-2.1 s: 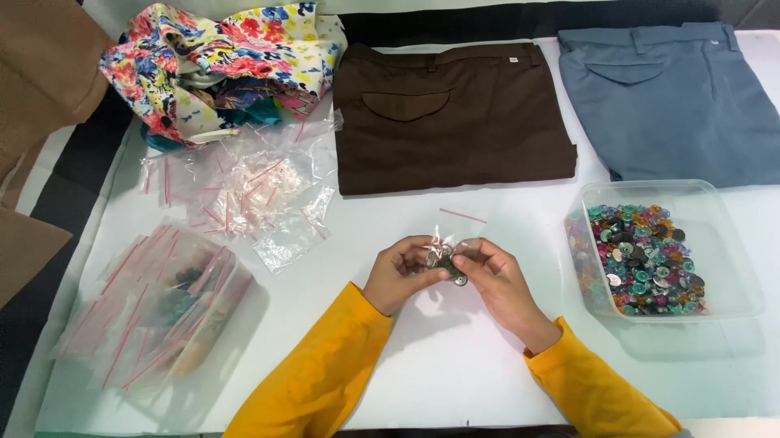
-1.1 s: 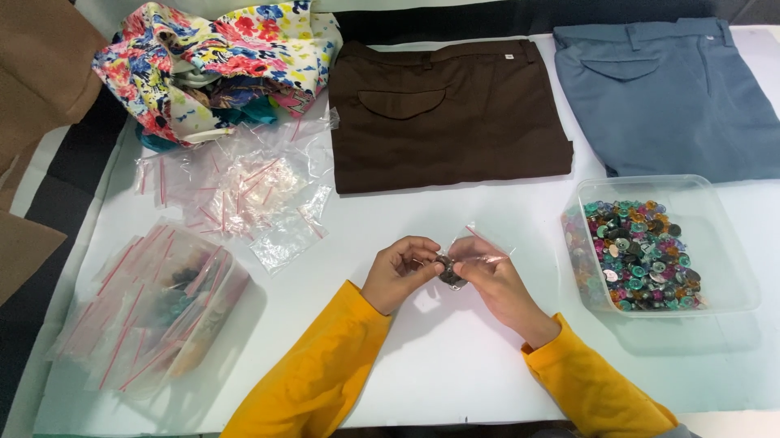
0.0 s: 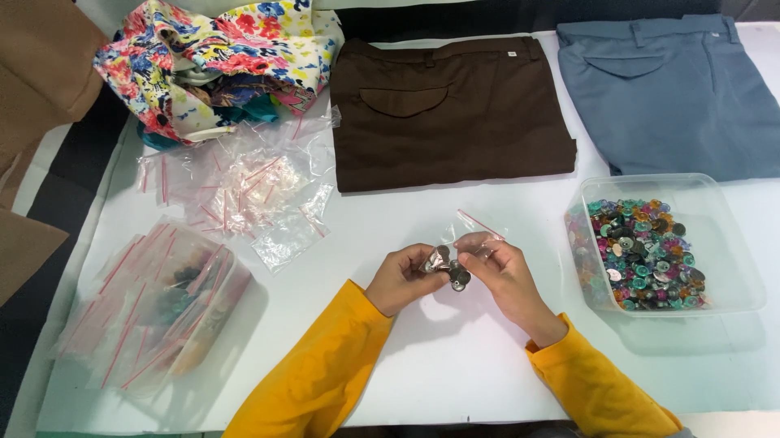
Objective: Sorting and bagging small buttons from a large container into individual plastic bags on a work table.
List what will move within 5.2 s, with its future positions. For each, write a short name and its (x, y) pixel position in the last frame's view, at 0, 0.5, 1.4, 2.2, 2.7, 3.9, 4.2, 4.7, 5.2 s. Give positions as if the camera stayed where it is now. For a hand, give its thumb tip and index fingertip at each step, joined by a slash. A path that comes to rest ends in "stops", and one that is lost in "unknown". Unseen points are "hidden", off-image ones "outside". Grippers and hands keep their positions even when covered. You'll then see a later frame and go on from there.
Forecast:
left hand: (450, 279)/(447, 263) (455, 281)/(443, 275) (448, 278)/(440, 276) (452, 278)/(440, 272) (452, 269)/(448, 260) (451, 273)/(448, 247) (443, 265)/(442, 264) (447, 266)/(443, 264) (453, 277)/(453, 270)

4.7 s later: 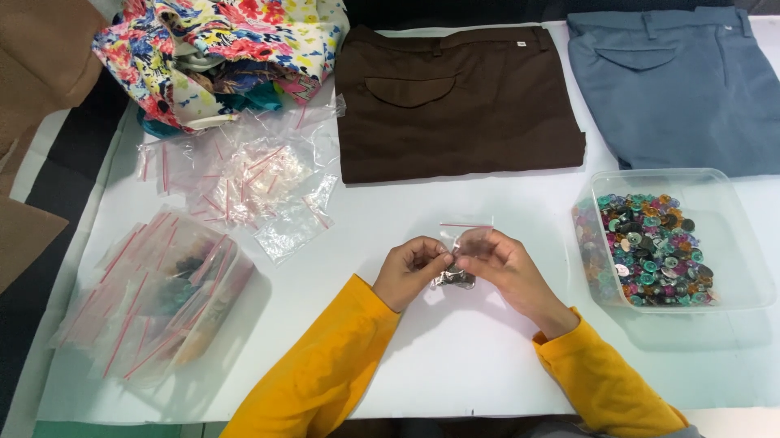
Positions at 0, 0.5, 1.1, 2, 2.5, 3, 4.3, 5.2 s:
small zip bag of dark buttons: (458, 259) (472, 255) (470, 257) (461, 257) (456, 267) (452, 271) (446, 275) (447, 267)
left hand: (451, 260)/(447, 258) (457, 272)/(457, 264) (455, 269)/(454, 265) (451, 274)/(446, 261) (446, 270)/(447, 264) (438, 247)/(436, 247) (450, 257)/(448, 257) (437, 241)/(431, 250)
right hand: (458, 260)/(457, 245) (465, 251)/(464, 238) (462, 258)/(457, 245) (462, 250)/(459, 242) (482, 229)/(468, 241) (473, 238)/(467, 245) (454, 256)/(452, 258) (472, 242)/(469, 255)

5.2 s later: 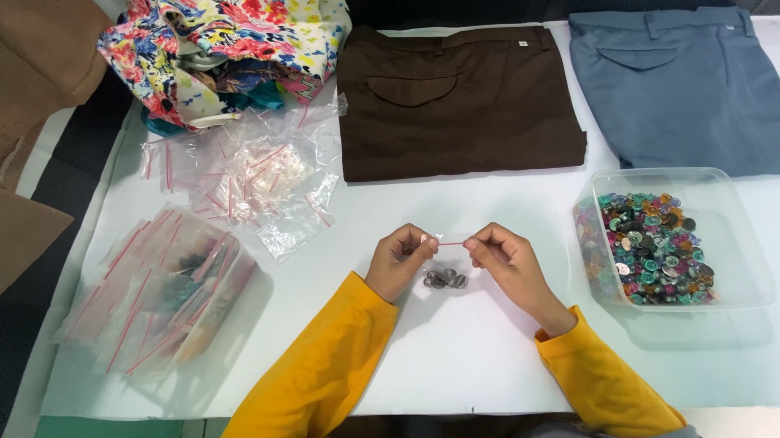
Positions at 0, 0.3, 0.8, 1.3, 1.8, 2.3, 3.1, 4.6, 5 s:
small zip bag of dark buttons: (447, 266) (452, 271) (451, 281) (447, 276) (436, 278) (334, 294) (188, 254) (205, 259) (205, 259)
left hand: (437, 240)/(431, 249) (442, 248)/(437, 254) (447, 257)/(446, 253) (443, 256)/(441, 250) (423, 254)/(420, 259) (328, 295)/(326, 289) (173, 288)/(168, 271) (257, 314)/(249, 303) (318, 306)/(317, 292)
right hand: (471, 242)/(469, 254) (459, 248)/(461, 252) (452, 259)/(450, 252) (460, 251)/(452, 252) (444, 278)/(438, 241) (349, 303)/(336, 284) (191, 261)/(171, 239) (252, 262)/(243, 232) (333, 305)/(325, 290)

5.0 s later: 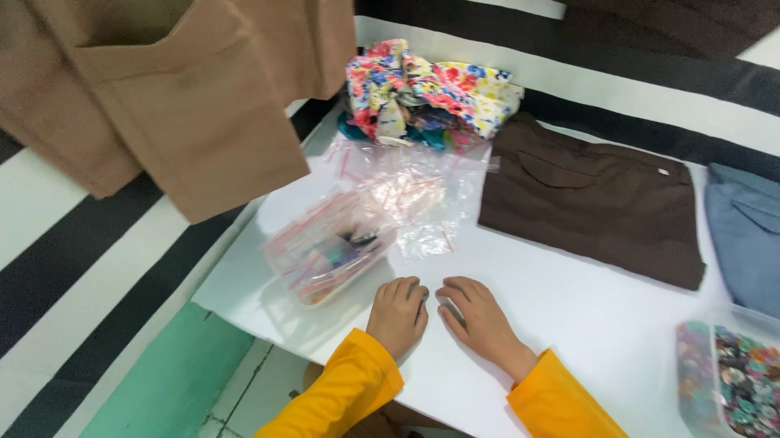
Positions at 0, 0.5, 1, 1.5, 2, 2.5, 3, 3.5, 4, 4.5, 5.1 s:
left hand: (421, 305)/(425, 294) (523, 340)/(542, 320) (720, 402)/(744, 357) (701, 380)/(722, 335) (712, 358)/(723, 338) (729, 354)/(742, 337) (750, 344)/(771, 337) (779, 349)/(779, 336) (752, 359)/outside (716, 399)/(740, 350) (721, 356)/(723, 351)
right hand: (441, 309)/(437, 294) (554, 345)/(562, 312) (772, 416)/outside (707, 419)/(745, 347) (733, 395)/(740, 360) (747, 376)/(760, 356) (757, 370)/(762, 348) (772, 364)/(758, 355) outside/(776, 340) (716, 408)/(731, 343) (769, 378)/(765, 345)

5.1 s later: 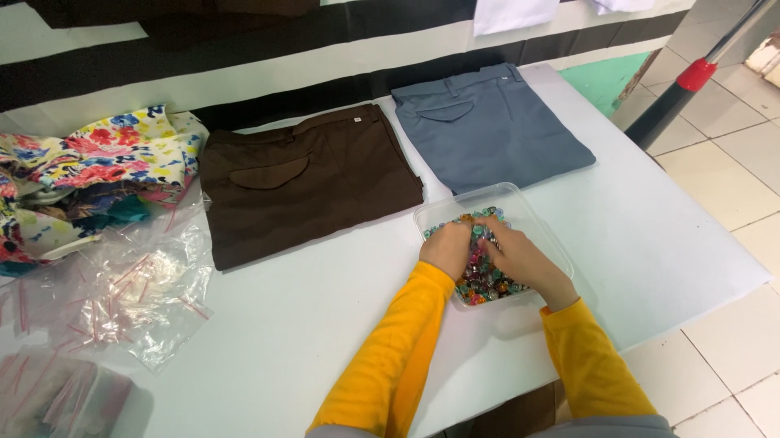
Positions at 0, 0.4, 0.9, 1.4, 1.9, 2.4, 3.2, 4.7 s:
left hand: (461, 242)/(462, 236) (467, 216)/(470, 203) (467, 227)/(486, 199) (463, 250)/(468, 238) (464, 237)/(472, 229) (465, 244)/(471, 239) (472, 254)/(472, 237) (473, 250)/(468, 239)
right hand: (484, 241)/(472, 217) (497, 230)/(480, 211) (490, 229)/(479, 219) (482, 252)/(476, 238) (496, 237)/(480, 220) (496, 233)/(479, 220) (495, 233)/(479, 221) (487, 233)/(476, 222)

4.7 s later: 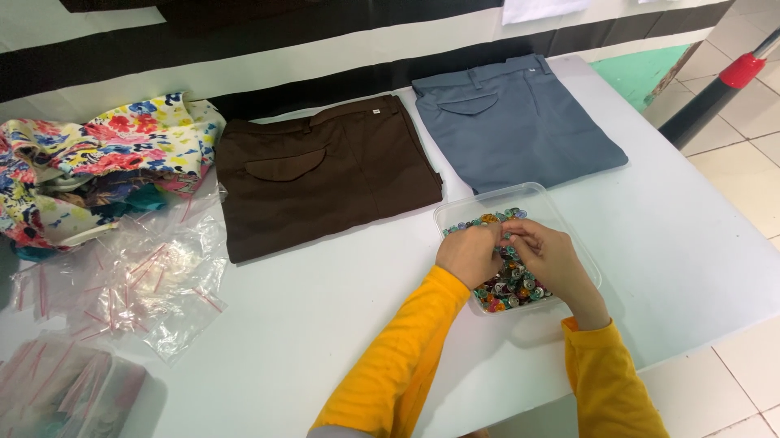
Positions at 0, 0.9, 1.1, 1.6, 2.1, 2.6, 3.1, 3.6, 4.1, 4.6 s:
small translucent teal button: hidden (494, 220) (436, 217) (334, 286) (341, 287) stops
small translucent teal button: (507, 236) (510, 225) (522, 215) (380, 285) (393, 275) (388, 278) (388, 278) (387, 276) (383, 276) (380, 276)
left hand: (496, 255)/(491, 243) (496, 227)/(495, 216) (442, 222)/(436, 212) (336, 290)/(330, 279) (341, 298)/(340, 280) (345, 297)/(342, 281) (345, 296)/(348, 286) (346, 297)/(347, 279) (406, 282)/(409, 264) (473, 260)/(476, 245)
right hand: (513, 238)/(501, 226) (515, 231)/(509, 222) (524, 219)/(520, 210) (378, 290)/(372, 280) (395, 281)/(383, 274) (390, 284)/(379, 273) (385, 282)/(380, 273) (385, 282)/(378, 270) (438, 292)/(429, 280) (501, 268)/(496, 225)

